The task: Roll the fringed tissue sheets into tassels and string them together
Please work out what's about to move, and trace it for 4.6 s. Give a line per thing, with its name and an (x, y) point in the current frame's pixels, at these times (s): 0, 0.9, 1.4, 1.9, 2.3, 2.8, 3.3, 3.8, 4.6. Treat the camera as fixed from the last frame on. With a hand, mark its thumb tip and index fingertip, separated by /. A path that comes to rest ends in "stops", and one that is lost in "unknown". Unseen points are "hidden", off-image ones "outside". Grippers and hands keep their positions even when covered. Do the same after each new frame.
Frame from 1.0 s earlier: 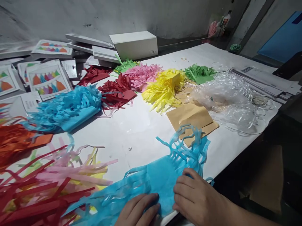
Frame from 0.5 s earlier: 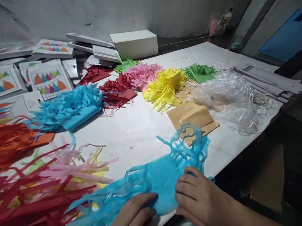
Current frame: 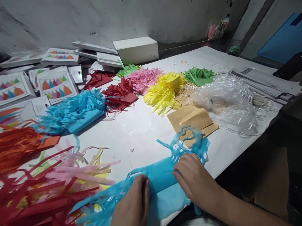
left hand: (148, 183)/(149, 186) (154, 190)/(158, 183) unknown
right hand: (176, 170)/(176, 178) (168, 182)/(166, 182) (169, 174)/(174, 177) (168, 178)/(171, 185) (164, 173)/(165, 176) (166, 164)/(164, 168) (166, 170)/(172, 177) (169, 174)/(174, 180) (168, 167)/(168, 173)

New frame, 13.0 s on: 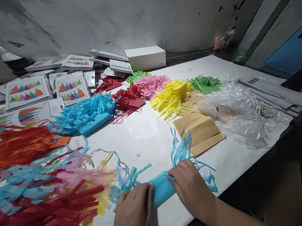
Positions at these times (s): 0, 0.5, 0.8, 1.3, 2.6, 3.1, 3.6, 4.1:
left hand: (151, 187)/(151, 191) (147, 181)/(152, 175) (151, 183)/(154, 179) (146, 189)/(157, 186) (153, 197)/(159, 194) (149, 195)/(149, 196) (144, 190)/(155, 191) (145, 192)/(156, 192)
right hand: (172, 175)/(170, 182) (172, 169)/(172, 173) (172, 175)/(166, 175) (173, 174)/(173, 181) (169, 193)/(169, 198) (175, 179)/(176, 186) (169, 184)/(172, 184) (170, 181)/(172, 185)

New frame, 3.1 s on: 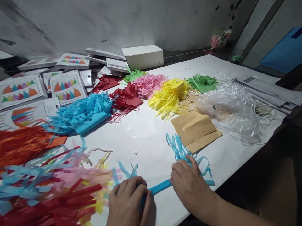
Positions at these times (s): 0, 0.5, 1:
left hand: (148, 193)/(147, 194) (142, 188)/(153, 188) (143, 190)/(154, 189)
right hand: (173, 176)/(173, 183) (166, 181)/(170, 181) (168, 178)/(170, 183)

